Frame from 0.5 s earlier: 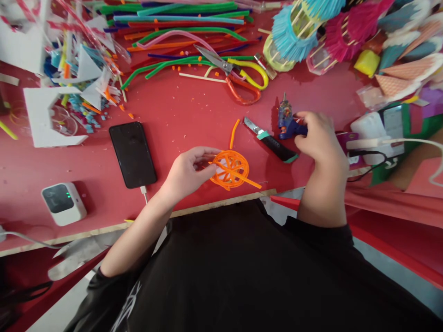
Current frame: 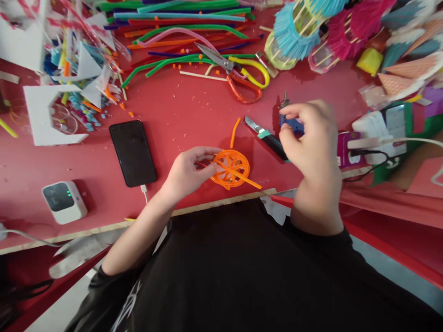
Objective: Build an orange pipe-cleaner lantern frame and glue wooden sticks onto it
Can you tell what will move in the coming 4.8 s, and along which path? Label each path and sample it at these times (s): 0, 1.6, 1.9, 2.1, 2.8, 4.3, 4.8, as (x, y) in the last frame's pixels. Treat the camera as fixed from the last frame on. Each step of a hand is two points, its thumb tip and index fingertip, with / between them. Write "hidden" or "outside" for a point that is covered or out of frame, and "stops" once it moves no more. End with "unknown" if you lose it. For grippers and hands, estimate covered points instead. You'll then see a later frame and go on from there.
blue hot glue gun: (289, 124) hidden (274, 159) (264, 163) (261, 165) (292, 130) (292, 130)
left hand: (216, 166)/(221, 154) (217, 167)/(217, 155) (218, 167)/(217, 154) (218, 167)/(217, 155) (218, 168)/(217, 157) (216, 169)/(215, 162) (215, 169)/(214, 167)

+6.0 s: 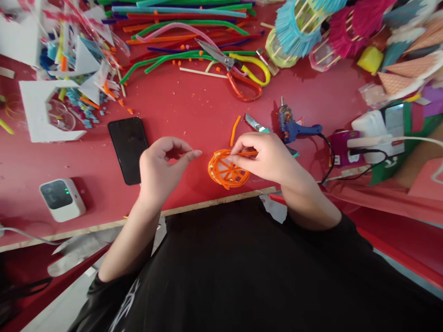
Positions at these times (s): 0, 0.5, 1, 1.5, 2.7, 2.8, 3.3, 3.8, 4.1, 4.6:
left hand: (198, 153)/(189, 151) (188, 141)/(189, 146) (186, 128)/(188, 146) (190, 135)/(192, 144) (202, 146)/(196, 143) (196, 143)/(197, 140) (212, 168)/(212, 162) (211, 170)/(202, 173) (209, 171)/(201, 174) (209, 170)/(197, 171)
right hand: (230, 159)/(236, 161) (227, 159)/(234, 160) (225, 160)/(232, 161) (224, 161)/(231, 161) (223, 161)/(231, 162) (223, 161)/(231, 162) (227, 159)/(232, 162) (222, 156)/(229, 158) (217, 153)/(227, 156) (225, 152)/(227, 154)

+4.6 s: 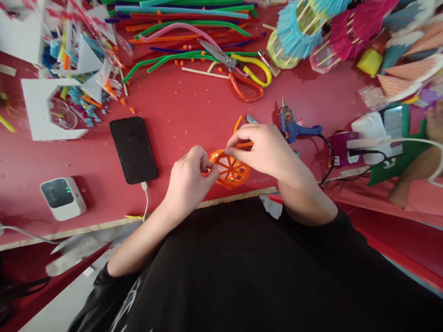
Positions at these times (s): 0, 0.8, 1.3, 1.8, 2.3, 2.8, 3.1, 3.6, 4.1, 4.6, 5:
left hand: (211, 170)/(199, 171) (208, 163)/(207, 165) (206, 156)/(206, 167) (213, 166)/(209, 168) (212, 165)/(210, 168) (202, 151)/(202, 147) (186, 137)/(196, 136) (199, 144)/(202, 141) (187, 161)/(194, 155) (194, 144)/(198, 147) (189, 137)/(195, 131)
right hand: (226, 152)/(229, 154) (221, 148)/(221, 152) (219, 150)/(220, 153) (220, 156)/(227, 163) (231, 162)/(229, 165) stops

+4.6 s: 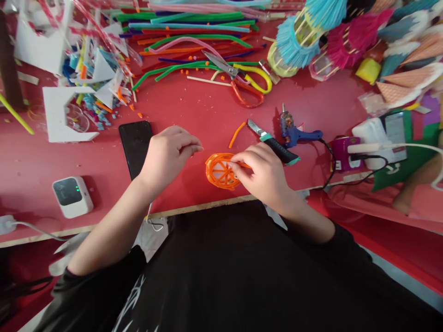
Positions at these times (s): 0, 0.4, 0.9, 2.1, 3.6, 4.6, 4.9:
left hand: (197, 146)/(201, 150) (192, 140)/(198, 135) (181, 118)/(178, 113) (176, 131)/(180, 130) (205, 167)/(209, 167) (205, 168)/(210, 163) (207, 168)/(212, 163)
right hand: (233, 162)/(233, 168) (232, 161)/(232, 167) (232, 161)/(231, 167) (230, 160)/(230, 166) (230, 177)/(230, 176) (231, 161)/(230, 169) (232, 162)/(231, 171)

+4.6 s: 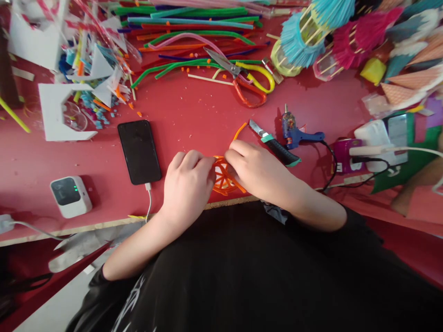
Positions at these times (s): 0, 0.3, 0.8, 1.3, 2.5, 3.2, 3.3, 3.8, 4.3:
left hand: (205, 169)/(211, 164) (207, 169)/(212, 164) (211, 168)/(214, 166) (209, 169)/(213, 163) (209, 170)/(214, 164) (210, 170)/(215, 166) (210, 170)/(214, 166) (209, 169)/(215, 164) (205, 160)/(209, 154)
right hand: (232, 162)/(230, 171) (233, 163)/(232, 173) (235, 166)/(233, 169) (231, 165)/(229, 173) (229, 164)/(229, 168) (231, 164)/(234, 167) (234, 161)/(236, 165) (227, 156)/(229, 153) (226, 157)/(230, 154)

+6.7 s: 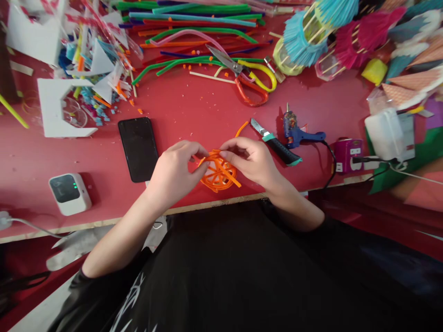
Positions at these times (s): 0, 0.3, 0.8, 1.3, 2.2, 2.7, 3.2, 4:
blue hot glue gun: (297, 134) (297, 134) (297, 134) (297, 134) (297, 134) (297, 134) (307, 120) (252, 159)
left hand: (204, 163)/(206, 161) (203, 162)/(206, 159) (203, 163)/(204, 160) (203, 163)/(204, 161) (190, 150)/(184, 150) (172, 135)/(175, 132) (204, 164)/(207, 159) (205, 162)/(207, 161)
right hand: (219, 153)/(220, 153) (223, 152)/(220, 146) (231, 156)/(227, 156) (235, 160)/(227, 161) (259, 149)/(246, 142) (303, 143)/(308, 113) (291, 138)/(294, 129) (260, 166)/(259, 164)

